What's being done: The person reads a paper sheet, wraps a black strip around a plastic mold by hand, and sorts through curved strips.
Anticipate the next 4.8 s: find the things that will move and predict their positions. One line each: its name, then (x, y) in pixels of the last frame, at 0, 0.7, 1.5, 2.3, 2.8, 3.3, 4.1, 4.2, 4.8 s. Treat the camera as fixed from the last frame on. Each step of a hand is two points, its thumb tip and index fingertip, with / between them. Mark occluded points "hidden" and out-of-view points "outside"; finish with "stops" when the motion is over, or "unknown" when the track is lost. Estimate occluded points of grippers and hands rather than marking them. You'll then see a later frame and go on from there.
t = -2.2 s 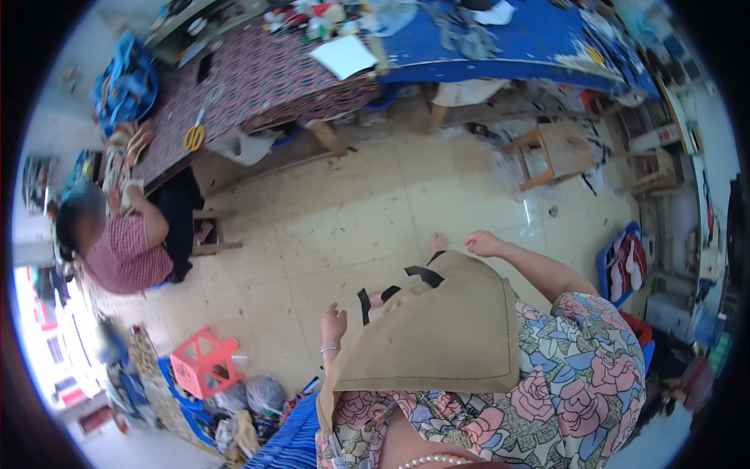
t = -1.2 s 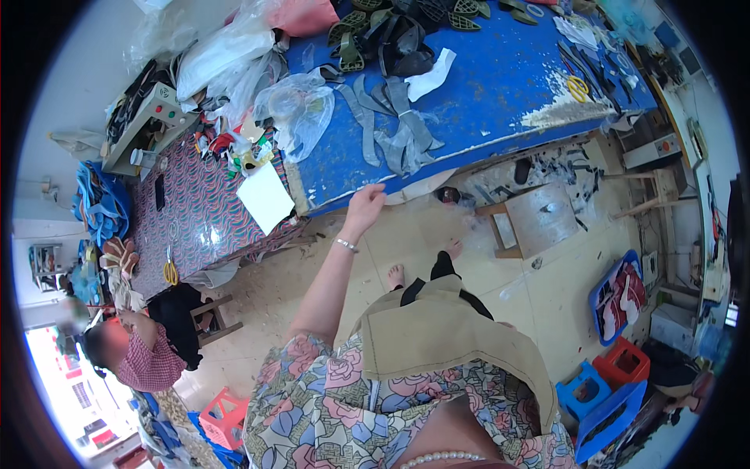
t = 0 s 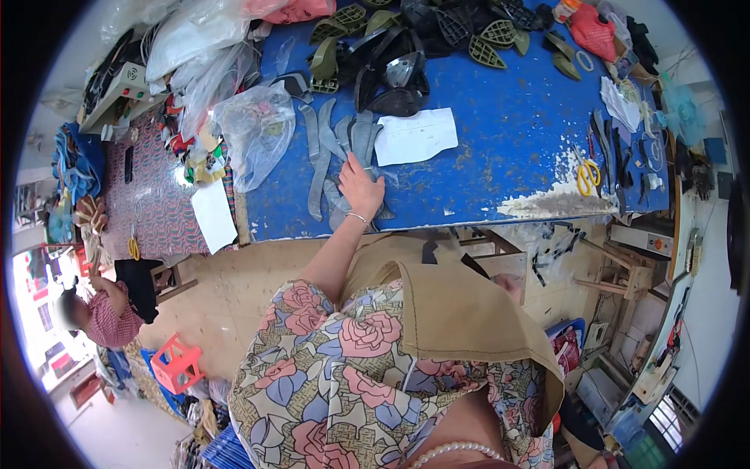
white paper sheet with handwriting: (415, 136) (415, 136) (426, 160) (443, 161) (447, 155) (450, 158) (450, 160) (449, 162) (437, 187)
bundle of gray curved strips: (350, 164) (317, 167) (314, 175) stops
left hand: (381, 178)/(349, 154) (345, 187)/(326, 159) (389, 178)/(384, 166) (389, 140)/(397, 141) (391, 133)/(401, 133) (394, 137)/(403, 137) (394, 139)/(403, 138) (403, 143)/(411, 145) (407, 172)/(410, 173)
right hand: (499, 280)/(496, 276) (449, 104)/(462, 96) (465, 164)/(469, 163) (488, 168)/(487, 148) (495, 163)/(494, 135) (499, 166)/(499, 137) (500, 167)/(500, 137) (499, 168)/(499, 139) (711, 332)/(688, 340)

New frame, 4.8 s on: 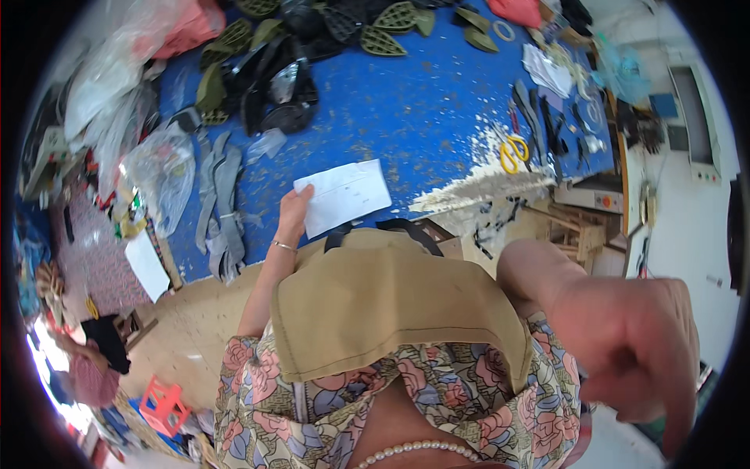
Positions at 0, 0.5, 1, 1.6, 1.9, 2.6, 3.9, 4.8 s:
white paper sheet with handwriting: (343, 196) (332, 191) (330, 191) (312, 190) (327, 190) (332, 178) (316, 172) (315, 176)
left hand: (310, 186)/(314, 186) (303, 184)/(307, 183) (302, 183)/(305, 181) (290, 188)/(298, 186) (302, 186)/(308, 184) (302, 189)/(306, 193) (293, 188)/(293, 183) (292, 193)/(293, 188)
right hand: (649, 387)/(617, 386) (630, 448)/(604, 440) (637, 448)/(597, 443) outside/(595, 452) (538, 73)/(501, 102) (401, 203)/(391, 198) (375, 204)/(361, 195) (372, 184)/(364, 186)

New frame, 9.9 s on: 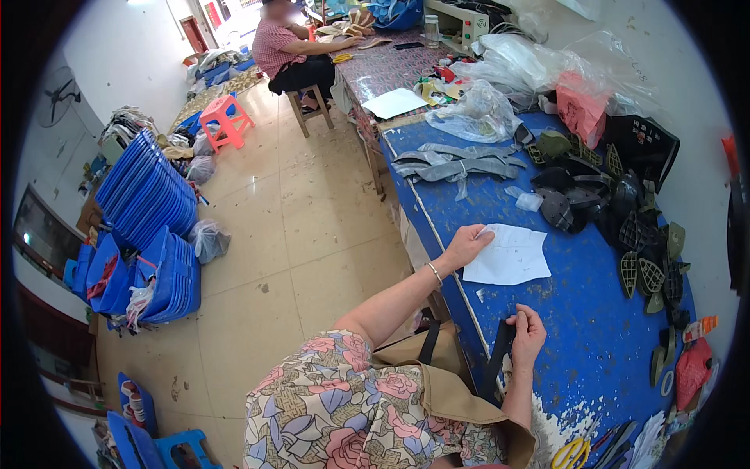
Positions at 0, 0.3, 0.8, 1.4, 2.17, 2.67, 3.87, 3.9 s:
left hand: (492, 235)/(493, 239) (492, 235)/(493, 240) (492, 235)/(492, 240) (477, 229)/(478, 231) (479, 229)/(482, 230) (484, 230)/(487, 229) stops

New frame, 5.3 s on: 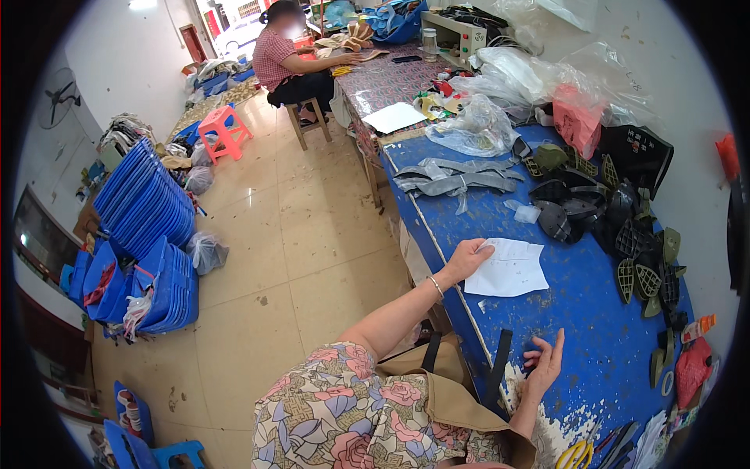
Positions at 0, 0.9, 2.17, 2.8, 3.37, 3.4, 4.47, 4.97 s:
right hand: (553, 345)/(559, 330) (548, 343)/(556, 328) (553, 346)/(541, 336) (543, 344)/(544, 333) (543, 345)/(540, 336) stops

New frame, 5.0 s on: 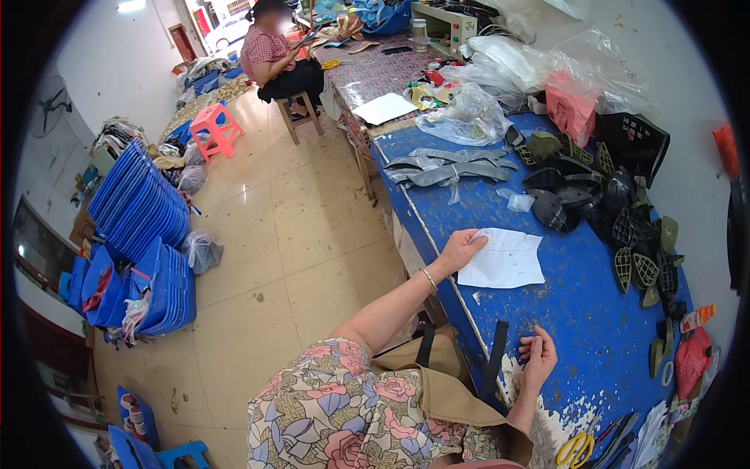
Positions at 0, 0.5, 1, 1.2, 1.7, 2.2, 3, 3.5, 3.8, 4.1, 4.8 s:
white paper sheet with handwriting: (502, 258) (503, 258) (507, 254) (508, 253) (504, 253) (504, 268) (497, 279) (493, 263) (487, 256) stops
left hand: (486, 239)/(489, 242) (488, 237)/(490, 241) (491, 232)/(492, 237) (492, 231)/(493, 232) (488, 232)/(490, 234) (485, 245)/(483, 250) (479, 249)/(477, 254) (477, 238)/(479, 239) (471, 233)/(470, 236) stops

